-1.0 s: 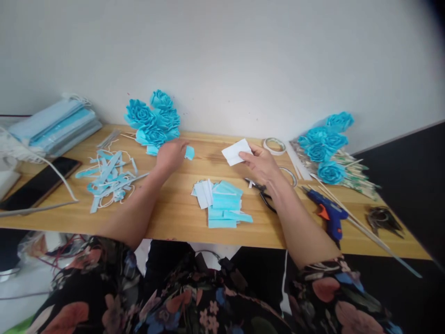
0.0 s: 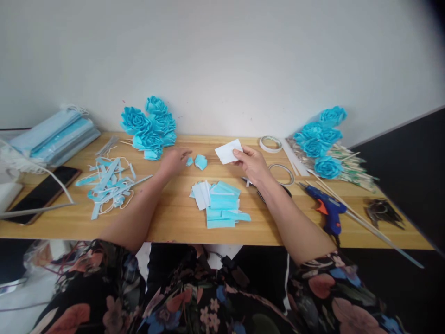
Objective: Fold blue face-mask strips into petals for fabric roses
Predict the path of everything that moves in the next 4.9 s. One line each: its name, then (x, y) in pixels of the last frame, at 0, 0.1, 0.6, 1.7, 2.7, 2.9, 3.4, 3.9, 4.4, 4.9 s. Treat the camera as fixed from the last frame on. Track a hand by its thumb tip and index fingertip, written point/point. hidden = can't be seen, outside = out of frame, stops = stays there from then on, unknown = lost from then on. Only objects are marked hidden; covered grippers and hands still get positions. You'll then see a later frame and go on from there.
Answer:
white and blue mask piece: (228, 151) (228, 150) (228, 152) (226, 154) (225, 155) (223, 155) (211, 153) (211, 155) stops
left hand: (186, 155)/(191, 151) (192, 154)/(196, 150) (198, 158)/(197, 159) (199, 160)/(199, 152) (180, 147)/(185, 142) (202, 149)/(205, 151) (210, 156)/(210, 160) (214, 159)/(214, 160) (215, 156)/(217, 159) (213, 163)/(213, 154)
right hand: (232, 151)/(230, 149) (233, 151)/(230, 148) (231, 152)/(229, 150) (229, 153)/(227, 150) (229, 154)/(227, 150) (228, 154)/(226, 149) (229, 153)/(225, 140) (222, 162)/(221, 161) (222, 161)/(223, 162) (218, 164)/(220, 145)

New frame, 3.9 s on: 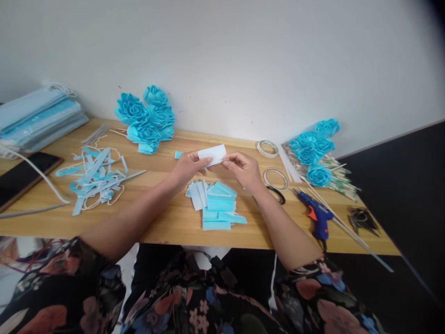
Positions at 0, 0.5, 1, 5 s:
white and blue mask piece: (212, 155) (213, 156) (211, 158) (196, 167)
right hand: (223, 162)/(222, 162) (223, 162)/(223, 163) (219, 164)/(221, 145) (210, 170)/(207, 171)

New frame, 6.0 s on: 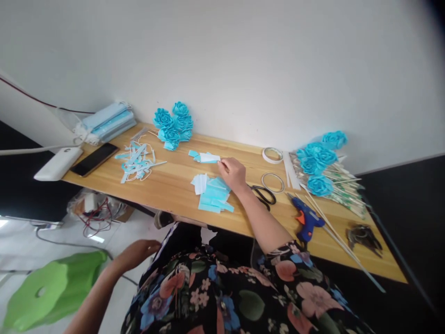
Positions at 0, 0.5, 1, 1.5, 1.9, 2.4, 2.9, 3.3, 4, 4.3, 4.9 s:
white and blue mask piece: (210, 158) (220, 150) (216, 151) (217, 155) (216, 153) (218, 153) (217, 152) (216, 152) (217, 151) stops
right hand: (220, 162)/(219, 166) (226, 154)/(225, 164) (230, 153)/(224, 161) (224, 157)/(223, 165) (220, 158)/(221, 164) (220, 160)/(222, 167) (223, 157)/(223, 164) (227, 161)/(221, 147) (220, 160)/(219, 161) (222, 158)/(223, 160) (221, 159)/(225, 147)

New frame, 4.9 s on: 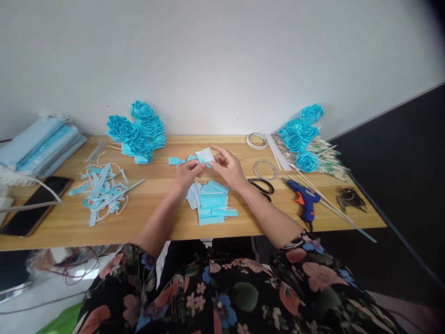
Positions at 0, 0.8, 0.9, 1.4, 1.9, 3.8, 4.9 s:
white and blue mask piece: (205, 156) (209, 159) (209, 159) (210, 168) (206, 170) (208, 171) (200, 159)
right hand: (209, 163)/(209, 147) (207, 165)/(206, 152) (207, 165)/(206, 154) (211, 161)/(210, 160) (213, 166)/(206, 166) (209, 162)/(213, 166) (208, 163)/(207, 147)

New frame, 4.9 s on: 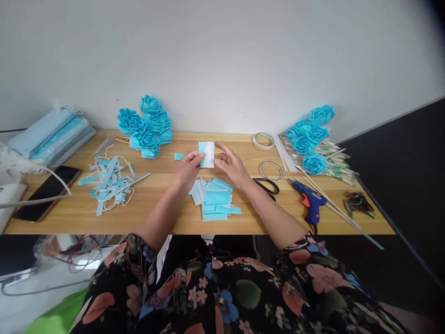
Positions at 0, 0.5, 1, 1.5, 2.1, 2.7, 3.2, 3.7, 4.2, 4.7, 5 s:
white and blue mask piece: (207, 155) (209, 154) (203, 151) (206, 153) (208, 156) (210, 156) (208, 155) (214, 153) (217, 161) (216, 164) (214, 166)
left hand: (206, 154)/(204, 156) (210, 156)/(207, 158) (205, 153)/(204, 153) (211, 157)/(211, 156) (216, 161)/(214, 158) (215, 159)/(214, 158) (208, 160)/(204, 145) (212, 159)/(212, 157) (215, 162)/(214, 169) (214, 162)/(212, 171) (212, 161)/(209, 171)
right hand: (215, 160)/(214, 144) (214, 163)/(215, 144) (217, 162)/(208, 156) (214, 161)/(212, 162) (215, 159)/(216, 161) (215, 159)/(215, 155) (218, 156)/(214, 147) (213, 162)/(215, 146) (219, 157)/(217, 152) (217, 159)/(217, 156) (220, 162)/(215, 161)

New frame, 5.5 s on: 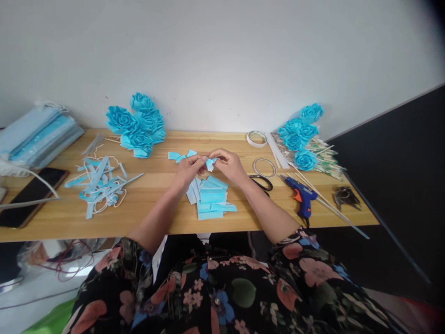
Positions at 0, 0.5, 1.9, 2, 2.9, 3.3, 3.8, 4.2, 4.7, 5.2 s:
white and blue mask piece: (210, 164) (208, 166) (207, 158) (208, 158) (205, 166) (205, 166) (206, 164) (211, 162) (202, 152) (205, 152)
left hand: (209, 156)/(206, 168) (206, 159)/(204, 167) (205, 157)/(205, 159) (205, 158)/(205, 159) (208, 159)/(207, 163) (206, 157)/(205, 162) (206, 157)/(205, 163) (210, 159)/(208, 167) (200, 150)/(199, 157) (203, 153)/(202, 159)
right hand: (214, 161)/(209, 160) (214, 162)/(207, 161) (208, 164)/(206, 151) (211, 161)/(207, 149) (212, 159)/(209, 158) (215, 161)/(208, 161) (214, 153)/(208, 155) (212, 155)/(216, 159) (217, 159)/(203, 149) (206, 162)/(201, 162)

